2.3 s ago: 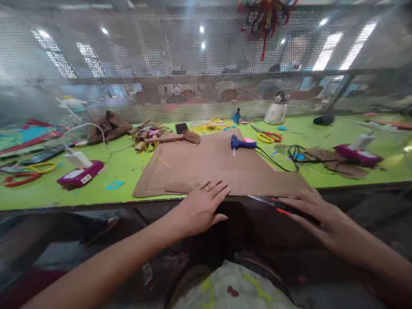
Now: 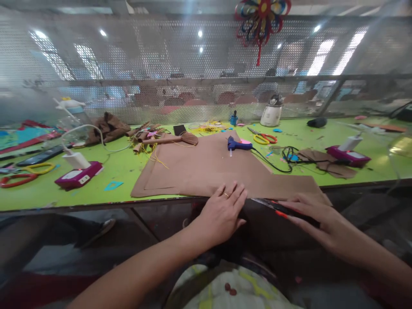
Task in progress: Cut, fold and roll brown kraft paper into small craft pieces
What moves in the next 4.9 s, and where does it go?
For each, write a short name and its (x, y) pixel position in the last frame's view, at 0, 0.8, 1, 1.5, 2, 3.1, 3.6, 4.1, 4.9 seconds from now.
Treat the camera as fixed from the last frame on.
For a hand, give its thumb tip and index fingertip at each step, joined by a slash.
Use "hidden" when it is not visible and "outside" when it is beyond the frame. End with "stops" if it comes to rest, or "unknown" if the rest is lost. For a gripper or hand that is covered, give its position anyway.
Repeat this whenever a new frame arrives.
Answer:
black and red utility knife: (283, 210) (288, 202) (288, 204) (280, 206) (271, 205) (271, 206) (263, 205) (255, 204) (262, 203)
left hand: (245, 221)/(248, 194) (242, 217)/(244, 189) (240, 215)/(243, 189) (241, 215)/(243, 187) (242, 215)/(244, 188) (225, 216)/(230, 190) (225, 214)/(230, 191) (226, 214)/(231, 191) (208, 222)/(220, 195)
right hand: (292, 222)/(276, 206) (292, 210)/(278, 198) (295, 213)/(279, 201) (286, 213)/(269, 201) (279, 213)/(264, 203) (276, 215)/(264, 203) (269, 213)/(257, 200) (261, 210)/(248, 201) (265, 211)/(252, 200)

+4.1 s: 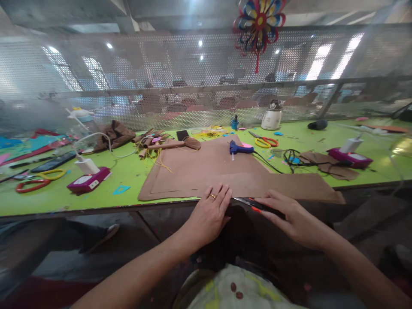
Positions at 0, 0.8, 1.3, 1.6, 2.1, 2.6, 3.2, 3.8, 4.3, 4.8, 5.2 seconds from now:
black and red utility knife: (259, 206) (265, 206) (265, 209) (256, 207) (252, 208) (252, 209) (252, 210) (251, 211) (248, 213) (250, 208) (247, 204)
left hand: (230, 217)/(234, 194) (213, 225)/(224, 197) (213, 228)/(223, 197) (214, 229)/(223, 197) (214, 229)/(223, 197) (214, 231)/(224, 198) (239, 196)/(248, 198) (235, 200)/(247, 201) (235, 199)/(247, 202) (234, 185)/(245, 185) (214, 193)/(221, 185)
right hand: (265, 213)/(252, 204) (269, 213)/(255, 203) (272, 217)/(257, 207) (262, 215)/(248, 206) (257, 215)/(244, 207) (257, 215)/(243, 208) (259, 217)/(246, 208) (258, 220)/(244, 207) (257, 223)/(242, 211) (256, 217)/(244, 204) (250, 212)/(240, 202)

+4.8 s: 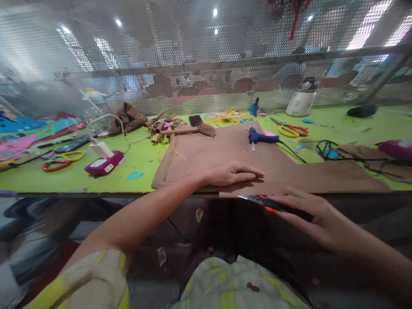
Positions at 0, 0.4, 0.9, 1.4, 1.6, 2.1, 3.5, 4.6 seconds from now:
black and red utility knife: (274, 205) (271, 201) (259, 178) (259, 183) (265, 188) hidden (259, 190) (259, 191)
long brown kraft paper strip: (290, 179) (295, 178) (290, 170) (278, 166) (276, 167) (274, 169) (281, 170) (285, 173)
left hand: (257, 178)/(269, 179) (232, 185)/(240, 177) (227, 164)/(230, 158) (222, 180)/(229, 171) (219, 182)/(228, 173) (222, 186)/(222, 182) (226, 185)/(225, 183) (231, 183)/(230, 184)
right hand: (283, 217)/(266, 200) (276, 211)/(262, 198) (266, 184)/(253, 175) (268, 191)/(255, 181) (276, 198)/(261, 184) unknown

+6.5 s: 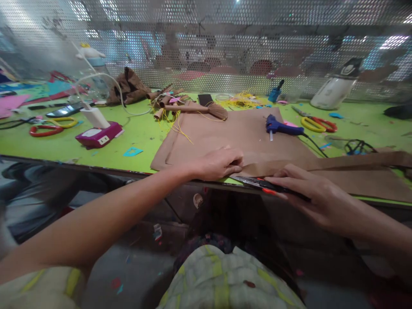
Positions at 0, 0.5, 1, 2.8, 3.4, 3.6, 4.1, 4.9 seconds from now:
black and red utility knife: (270, 186) (270, 187) (272, 189) (296, 157) (310, 153) (338, 116) (314, 121) (314, 123)
long brown kraft paper strip: (319, 164) (305, 159) (305, 157) hidden (282, 160) (284, 160) (282, 158) (265, 133)
left hand: (241, 169)/(237, 171) (240, 168)/(236, 170) (242, 163)/(236, 167) (222, 228)/(231, 223) (251, 157)/(239, 148) (244, 153)/(236, 151) (245, 143)/(242, 149) (196, 104)/(196, 104)
right hand: (283, 199)/(262, 184) (279, 199)/(258, 183) (289, 204)/(266, 185) (308, 168)/(295, 157) (317, 157)/(302, 149) (335, 111)/(328, 109) (318, 108)/(310, 120) (350, 136)/(347, 143)

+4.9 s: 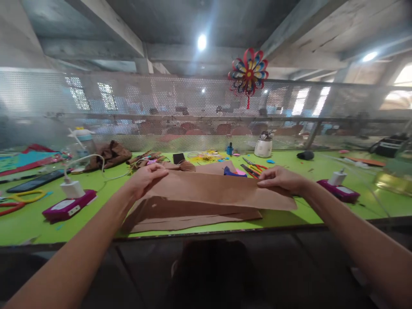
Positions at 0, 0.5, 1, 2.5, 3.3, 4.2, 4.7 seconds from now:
long brown kraft paper strip: (216, 189) (225, 188) (219, 199) (209, 180) (196, 179) (194, 177) (193, 181)
left hand: (169, 174)/(169, 173) (176, 166)/(175, 162) (185, 167)/(188, 166) (200, 168)/(206, 165) (187, 165)/(193, 167) (192, 169)/(191, 165) (192, 170)/(193, 167)
right hand: (260, 186)/(264, 189) (267, 196)/(256, 193) (247, 212)/(239, 209) (213, 166)/(212, 164) (206, 190)/(203, 176) (206, 186)/(205, 182) (211, 175)/(208, 180)

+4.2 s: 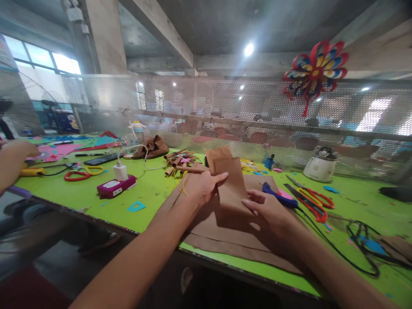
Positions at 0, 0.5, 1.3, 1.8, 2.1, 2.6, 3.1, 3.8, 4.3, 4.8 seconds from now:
long brown kraft paper strip: (230, 185) (228, 189) (233, 195) (236, 195) (240, 196) (239, 194) (239, 193) (235, 191) (236, 192) (232, 190)
left hand: (229, 175)/(228, 169) (229, 175)/(230, 172) (221, 166)/(230, 169) (232, 175)/(240, 176) (228, 169)/(244, 176) (243, 183)/(244, 180) (243, 179)/(245, 177) (239, 178)/(244, 176) (236, 177)/(241, 174) (231, 176)/(236, 174)
right hand: (245, 200)/(243, 194) (253, 188)/(247, 192) (243, 200)/(250, 210) (250, 191)/(250, 200) (250, 189)/(250, 198) (250, 188)/(252, 199) (251, 186)/(253, 198) (254, 185)/(255, 196) (241, 201)/(237, 202) (240, 202)/(244, 210)

